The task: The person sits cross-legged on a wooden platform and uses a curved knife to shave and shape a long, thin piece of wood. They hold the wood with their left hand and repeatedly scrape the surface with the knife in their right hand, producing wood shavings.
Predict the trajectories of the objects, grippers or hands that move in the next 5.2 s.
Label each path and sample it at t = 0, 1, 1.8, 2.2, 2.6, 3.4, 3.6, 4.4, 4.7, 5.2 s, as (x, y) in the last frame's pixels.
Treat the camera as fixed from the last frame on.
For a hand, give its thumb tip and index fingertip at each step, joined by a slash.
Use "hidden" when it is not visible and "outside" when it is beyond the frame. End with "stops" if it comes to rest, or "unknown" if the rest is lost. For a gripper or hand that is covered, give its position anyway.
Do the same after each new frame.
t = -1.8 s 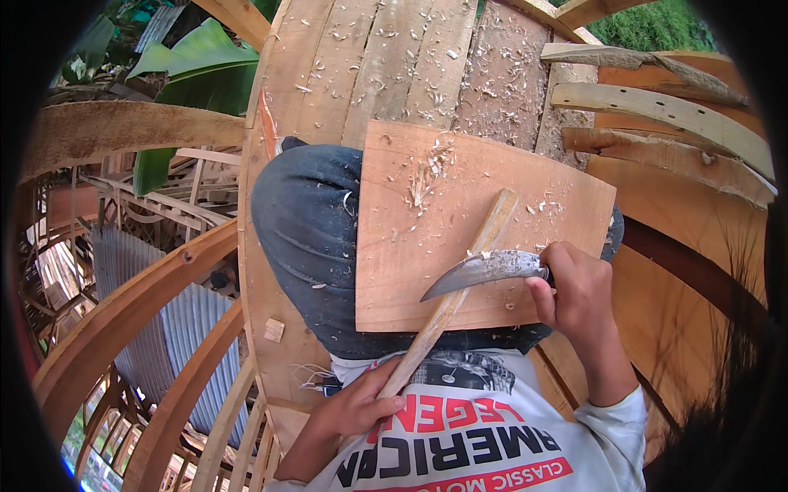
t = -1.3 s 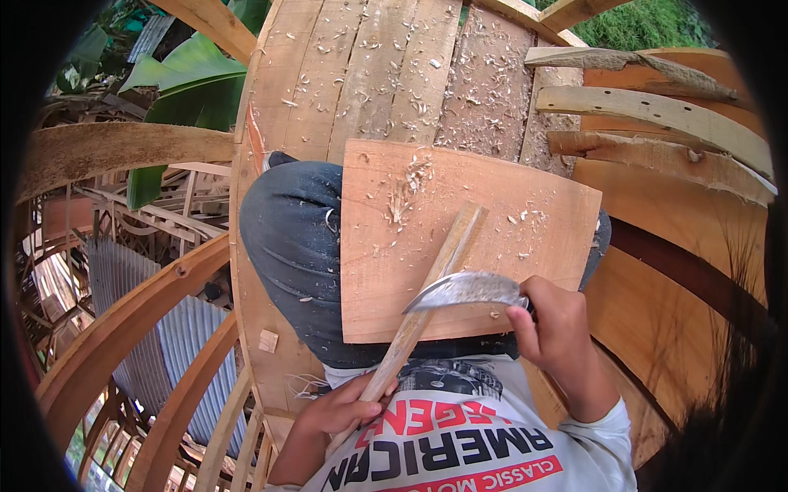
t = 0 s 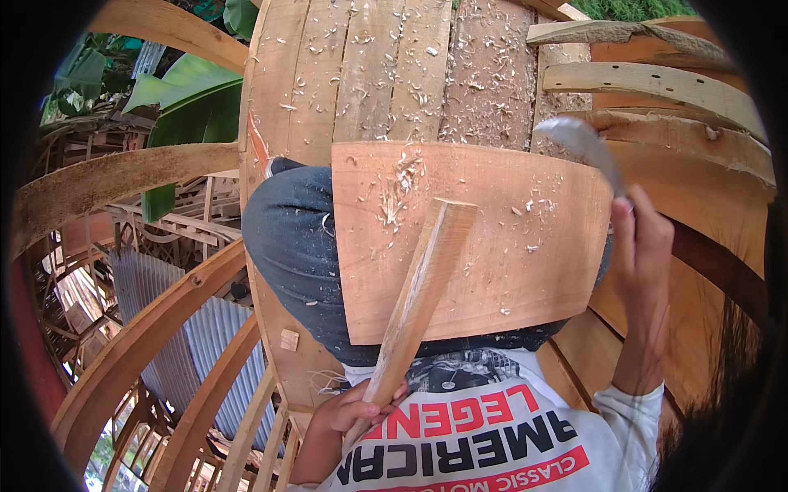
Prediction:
long thin wooden plank: (412, 314) (414, 318) (415, 304) (428, 295) (421, 301) (430, 298) (436, 312) (442, 290) (441, 285) (422, 296)
curved knife: (596, 154) (617, 101) (438, 322) (458, 309) (475, 302) (476, 291) (614, 192) (478, 316) (479, 300) (463, 313)
left hand: (377, 412)/(403, 394) (369, 404)/(406, 391) (382, 388)/(405, 380) (403, 390)/(417, 378) (396, 395)/(413, 380) (408, 387)/(421, 372) (408, 396)/(414, 377) (414, 394)/(418, 364) (419, 389)/(417, 367) (389, 389)/(411, 376)
right hand: (606, 201)/(614, 215) (607, 147)/(614, 174) (463, 341)/(497, 329) (483, 312)/(519, 307) (507, 310)/(542, 307) (497, 288)/(543, 283) (596, 226)/(610, 244) (486, 327)/(538, 305) (495, 295)/(549, 279) (479, 322)/(530, 307)

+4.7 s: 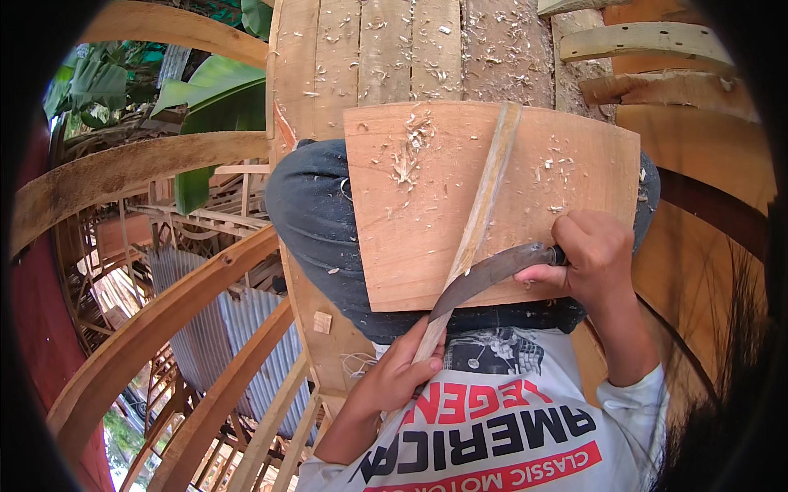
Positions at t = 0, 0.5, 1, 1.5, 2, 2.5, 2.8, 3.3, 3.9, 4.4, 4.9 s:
long thin wooden plank: (467, 252) (447, 264) (452, 257) (444, 266) (496, 188) (649, 90) (642, 87) (573, 78) (464, 200) (466, 201) (472, 214)
curved knife: (505, 264) (488, 277) (485, 241) (703, 103) (590, 195) (678, 140) (687, 137) (650, 137) (532, 225) (495, 293) (499, 293)
left hand: (443, 360)/(444, 340) (412, 359)/(438, 350) (414, 352)/(444, 344) (422, 354)/(444, 344) (444, 340)/(395, 295) (572, 268)/(508, 187) (574, 290)/(518, 176) (523, 275)/(469, 215) (433, 350)/(387, 298) (443, 358)/(403, 329) (448, 359)/(407, 337)
right hand: (520, 259)/(576, 241) (504, 286)/(558, 271) (494, 253)/(552, 231) (698, 123)/(700, 166) (592, 222)/(587, 242) (627, 179)/(602, 172) (629, 175)/(625, 177) (652, 161)/(603, 177) (545, 251)/(565, 254) (507, 312)/(540, 300) (515, 308)/(555, 298)

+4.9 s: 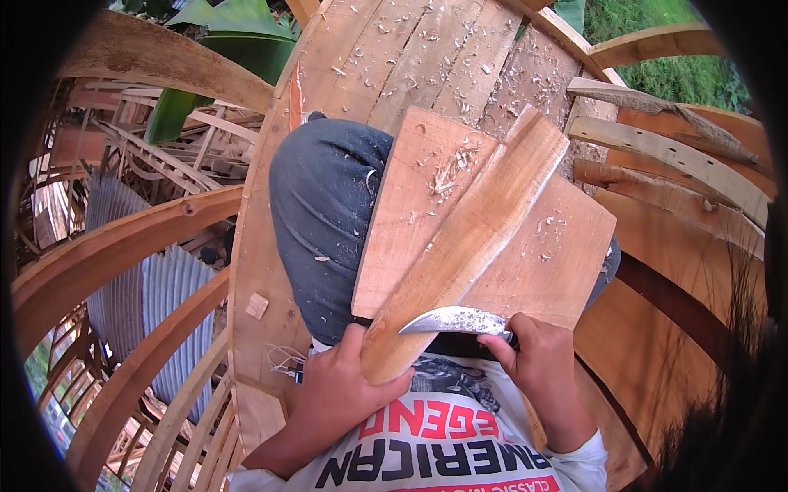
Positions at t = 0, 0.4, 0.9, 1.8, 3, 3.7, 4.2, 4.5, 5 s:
curved knife: (468, 321) (472, 315) (483, 302) (446, 324) (537, 269) (488, 304) (488, 309) (473, 331) (474, 321)
right hand: (482, 337)/(517, 336) (480, 330)/(524, 326) (487, 318)/(535, 317) (480, 355)/(493, 335) (533, 325)/(547, 310) (511, 346)/(520, 327) (515, 346)/(525, 327) (502, 357)/(511, 337) (511, 346)/(522, 327)

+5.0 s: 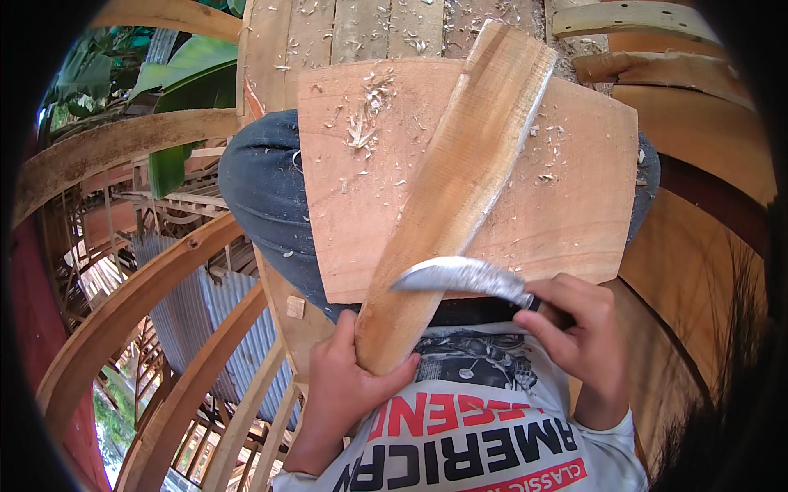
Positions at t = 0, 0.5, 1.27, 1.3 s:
curved knife: (480, 278) (511, 230) (494, 245) (475, 271)

